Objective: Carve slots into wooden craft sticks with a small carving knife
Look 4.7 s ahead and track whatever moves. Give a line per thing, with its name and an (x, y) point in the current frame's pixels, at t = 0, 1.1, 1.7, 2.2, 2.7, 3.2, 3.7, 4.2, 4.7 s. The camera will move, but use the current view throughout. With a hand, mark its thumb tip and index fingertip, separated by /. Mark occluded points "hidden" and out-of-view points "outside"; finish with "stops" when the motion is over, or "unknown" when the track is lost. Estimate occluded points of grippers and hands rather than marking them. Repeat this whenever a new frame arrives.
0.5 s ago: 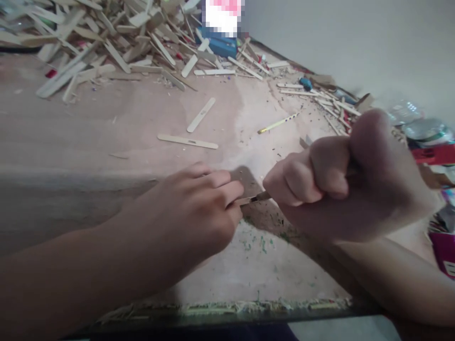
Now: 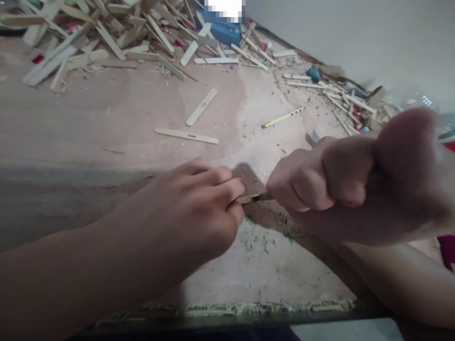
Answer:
small wooden-handled carving knife: (309, 188) (308, 193) (305, 201) (302, 209) (309, 193) (313, 189) (313, 158) (307, 162) (322, 173)
left hand: (215, 218)/(224, 223) (209, 209)/(221, 224) (208, 210)/(220, 230) (212, 216)/(218, 239) (214, 212)/(220, 233) (211, 212)/(225, 232) (215, 211)/(223, 228) (214, 212)/(226, 230) (207, 211)/(223, 230)

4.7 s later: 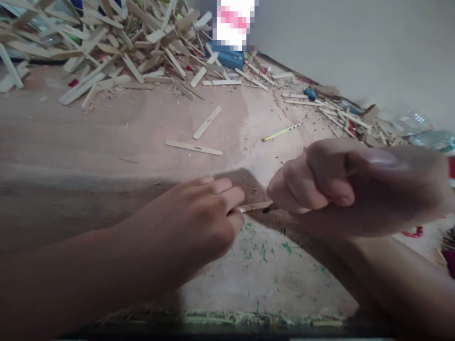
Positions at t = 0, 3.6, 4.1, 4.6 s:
small wooden-handled carving knife: (306, 186) hidden (298, 204) (325, 199)
left hand: (209, 218)/(223, 236) (212, 223)/(218, 245) (215, 220)/(219, 242) (203, 218)/(226, 235)

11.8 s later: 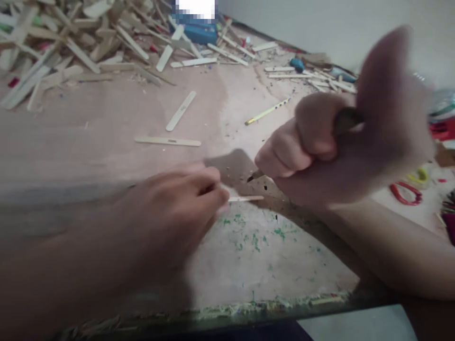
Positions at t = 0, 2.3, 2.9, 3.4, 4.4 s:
small wooden-handled carving knife: (295, 152) (296, 203) (295, 180) (305, 68) (304, 108)
left hand: (215, 196)/(216, 215) (215, 193)/(211, 211) (218, 190)/(211, 209) (204, 183)/(218, 193) unknown

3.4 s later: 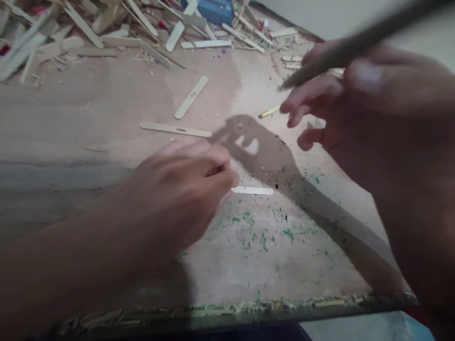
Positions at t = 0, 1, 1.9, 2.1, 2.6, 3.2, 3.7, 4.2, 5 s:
wooden craft stick: (240, 189) hidden (235, 177) (235, 177) (234, 176) (239, 178) stops
small wooden-handled carving knife: (348, 49) (357, 94) (303, 136) (305, 135) (299, 145) (294, 149) (294, 156) (293, 152) (289, 157)
right hand: (307, 67)/(297, 73) (289, 113)/(309, 121) (242, 140)/(249, 160) (244, 154)/(254, 158) (235, 169)/(247, 171) (231, 177)/(245, 177) (227, 189)/(240, 183) (232, 178)/(244, 175) (232, 183)/(240, 182)

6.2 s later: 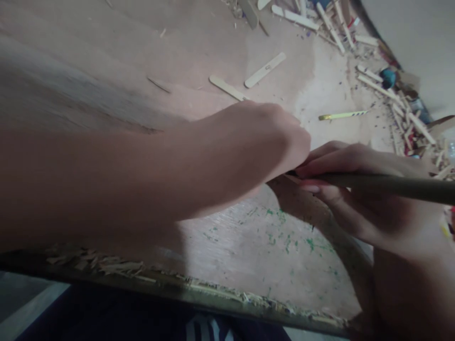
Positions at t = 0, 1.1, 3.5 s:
wooden craft stick: hidden (278, 178) (284, 196)
small wooden-handled carving knife: (373, 184) (439, 158) (372, 217)
left hand: (253, 166)/(259, 176) (276, 157)/(260, 177) (293, 191)/(267, 201)
right hand: (292, 186)/(297, 195) (324, 163)/(354, 162) (343, 218)/(331, 219)

